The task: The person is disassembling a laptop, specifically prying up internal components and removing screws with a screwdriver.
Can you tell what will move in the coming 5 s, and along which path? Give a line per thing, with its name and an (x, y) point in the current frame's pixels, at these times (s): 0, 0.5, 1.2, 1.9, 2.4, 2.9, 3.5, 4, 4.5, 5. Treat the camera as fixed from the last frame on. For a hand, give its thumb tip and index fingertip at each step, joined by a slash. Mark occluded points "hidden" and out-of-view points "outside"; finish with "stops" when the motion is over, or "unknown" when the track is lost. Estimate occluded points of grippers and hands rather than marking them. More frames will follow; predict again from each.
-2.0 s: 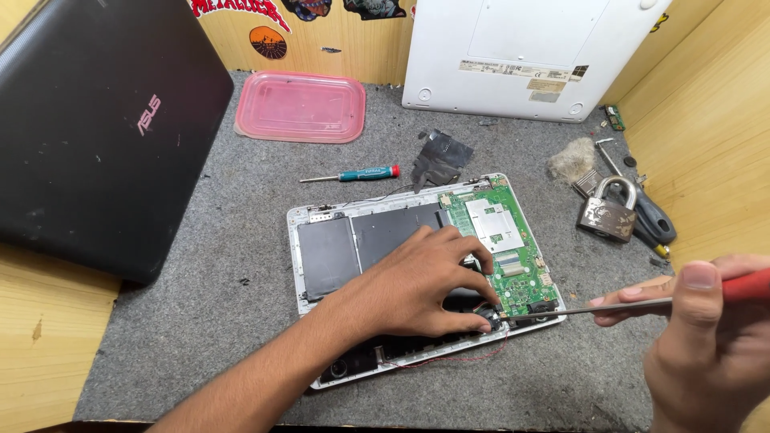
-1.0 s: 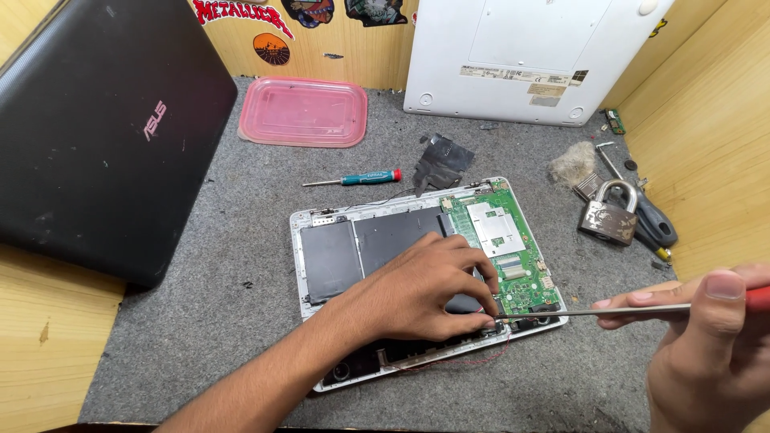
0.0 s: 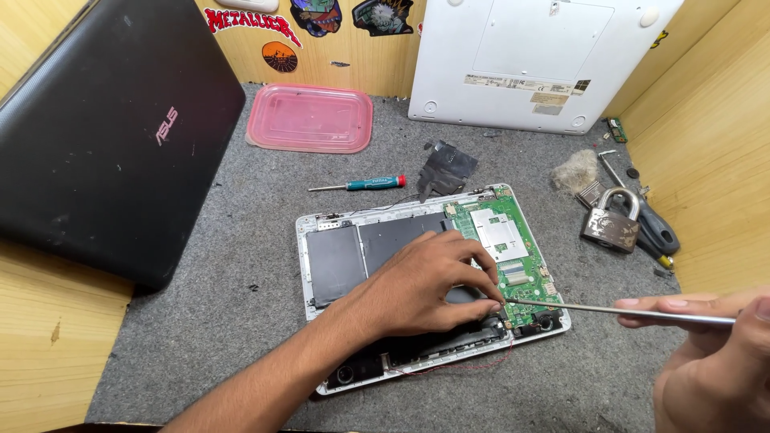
long screwdriver with red and black handle: (729, 322) (726, 313) (687, 319) (656, 306) (691, 328) (715, 337) (723, 336) (718, 331) stops
tiny screw: (507, 300) (502, 294) (493, 273) (492, 272) (496, 279) (501, 287) (502, 265) (499, 265) stops
left hand: (496, 313)/(494, 308) (498, 304)/(498, 298) (489, 277)/(497, 274) (489, 279)/(493, 270) (497, 278)/(499, 273) (500, 282)/(499, 282) (499, 270)/(496, 267) (495, 269)/(491, 267) (494, 267)/(493, 266) (490, 260)/(491, 262)
right hand: (768, 303)/(683, 326) outside/(687, 324) (650, 291)/(656, 297) (654, 289)/(642, 296) (724, 316)/(675, 319) (715, 309)/(693, 301) (728, 313)/(704, 304) (729, 301)/(696, 300) (712, 296)/(694, 304) (702, 303)/(693, 300)

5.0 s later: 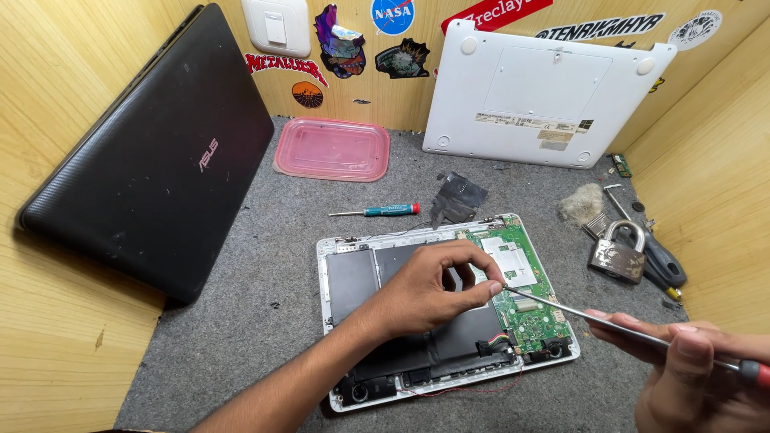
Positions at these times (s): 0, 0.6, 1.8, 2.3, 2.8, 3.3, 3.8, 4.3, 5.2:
long screwdriver with red and black handle: (709, 358) (699, 362) (714, 363) (741, 352) (698, 342) (671, 340) stops
tiny screw: (504, 286) (501, 285) (507, 285) (515, 288) (526, 358) (522, 357) (521, 357) (521, 356) hidden
left hand: (498, 285)/(498, 287) (494, 283)/(495, 285) (501, 287)/(501, 287) (501, 285)/(508, 260) (497, 337)/(496, 326) stops
right hand: (695, 330)/(689, 327) (656, 312)/(635, 355) (679, 327)/(688, 339) (732, 330)/(725, 331) (654, 325)/(659, 335) (626, 329)/(632, 338) stops

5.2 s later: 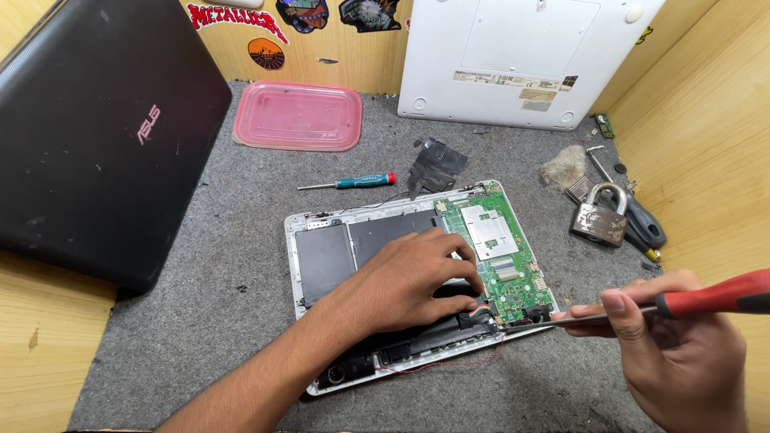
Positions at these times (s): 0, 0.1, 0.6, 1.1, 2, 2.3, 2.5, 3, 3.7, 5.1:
long screwdriver with red and black handle: (653, 309) (652, 309) (650, 309) (651, 308) (650, 312) (649, 312) (650, 312) (619, 325) (645, 325) (672, 333)
left hand: (476, 307)/(478, 294) (476, 308)/(477, 293) (476, 308)/(477, 293) (476, 307)/(477, 294) (476, 308)/(476, 293) (476, 308)/(477, 293) (476, 308)/(477, 293) (476, 309)/(478, 294) (477, 309)/(477, 293) (479, 321)/(480, 318)
right hand: (606, 298)/(614, 309) (607, 298)/(613, 309) (604, 298)/(611, 308) (606, 299)/(612, 308) (603, 301)/(612, 309) (603, 299)/(614, 311) (604, 299)/(614, 309) (581, 313)/(579, 317) (598, 309)/(611, 319) (631, 306)/(639, 312)

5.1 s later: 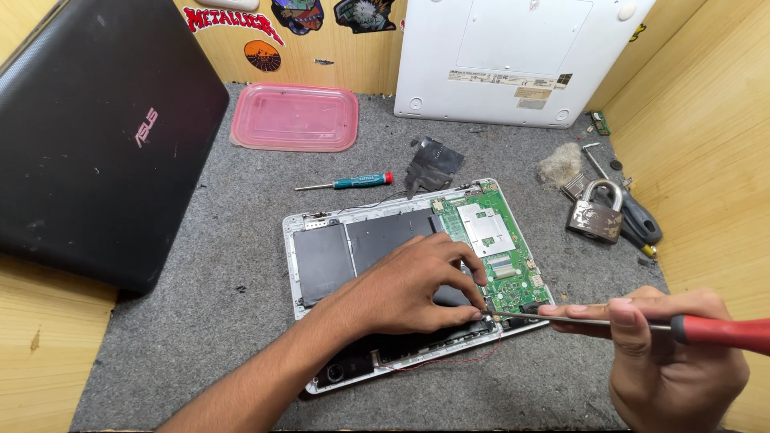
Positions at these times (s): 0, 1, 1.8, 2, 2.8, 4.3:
long screwdriver with red and black handle: (665, 327) (665, 329) (661, 353) (670, 342) (687, 342) (674, 326)
tiny screw: hidden hidden (479, 296) (484, 298) (485, 283) (502, 325)
left hand: (477, 318)/(478, 315) (473, 305)/(467, 304) (475, 302)/(466, 301) (476, 305)/(468, 303) (475, 291)/(474, 285) (477, 316)/(485, 310)
right hand: (625, 301)/(633, 307) (621, 294)/(634, 308) (617, 315)/(634, 334) (623, 308)/(634, 324) (641, 301)/(583, 304) (632, 299)/(633, 324)

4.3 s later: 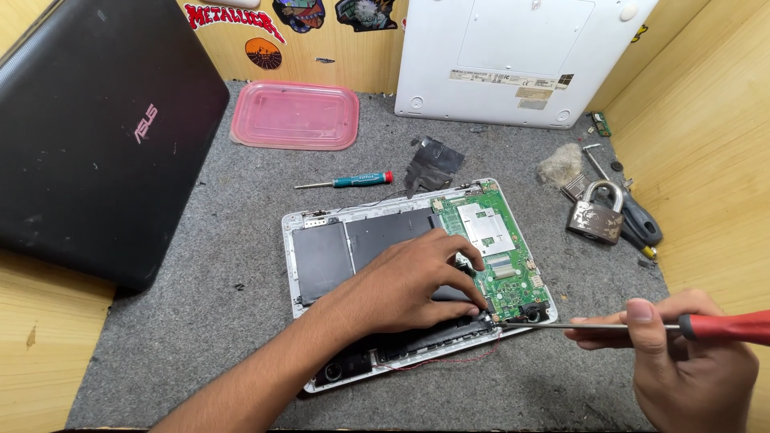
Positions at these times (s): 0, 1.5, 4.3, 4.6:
long screwdriver with red and black handle: (673, 327) (666, 335) (606, 299) (647, 311)
left hand: (475, 315)/(483, 310) (477, 314)/(482, 309) outside outside
right hand: (631, 299)/(632, 325) (625, 304)/(630, 336) outside/(769, 356) (709, 348)/(687, 267)

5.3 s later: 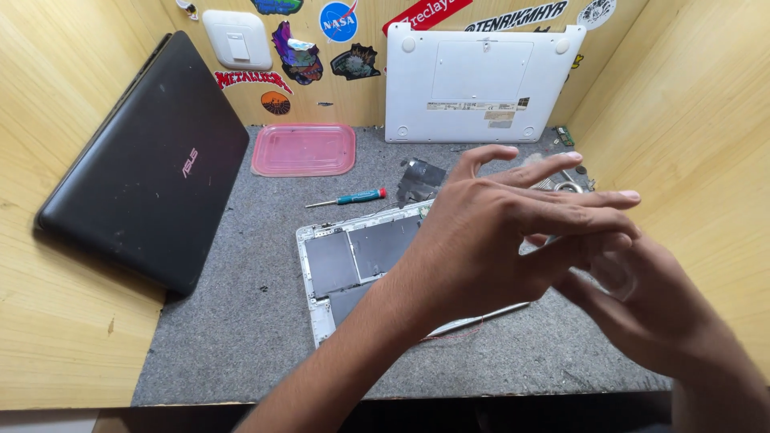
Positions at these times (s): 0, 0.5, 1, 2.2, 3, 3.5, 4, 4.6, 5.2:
long screwdriver with red and black handle: hidden hidden hidden (573, 246) (567, 255) (556, 252) (545, 241) (588, 275) (588, 267)
left hand: (602, 238)/(638, 236) (608, 259)/(651, 255) (619, 266)/(649, 259) (634, 250)/(651, 240) (622, 255)/(644, 249) (619, 264)/(645, 243) (614, 259)/(631, 247) (627, 286)/(669, 276) (613, 267)/(658, 262)
right hand: (553, 286)/(558, 215) (546, 280)/(531, 260) (541, 283)/(555, 267) (580, 283)/(565, 252) (550, 280)/(546, 236) (558, 273)/(568, 256) (555, 293)/(565, 220) (566, 295)/(565, 276) (579, 294)/(579, 276)

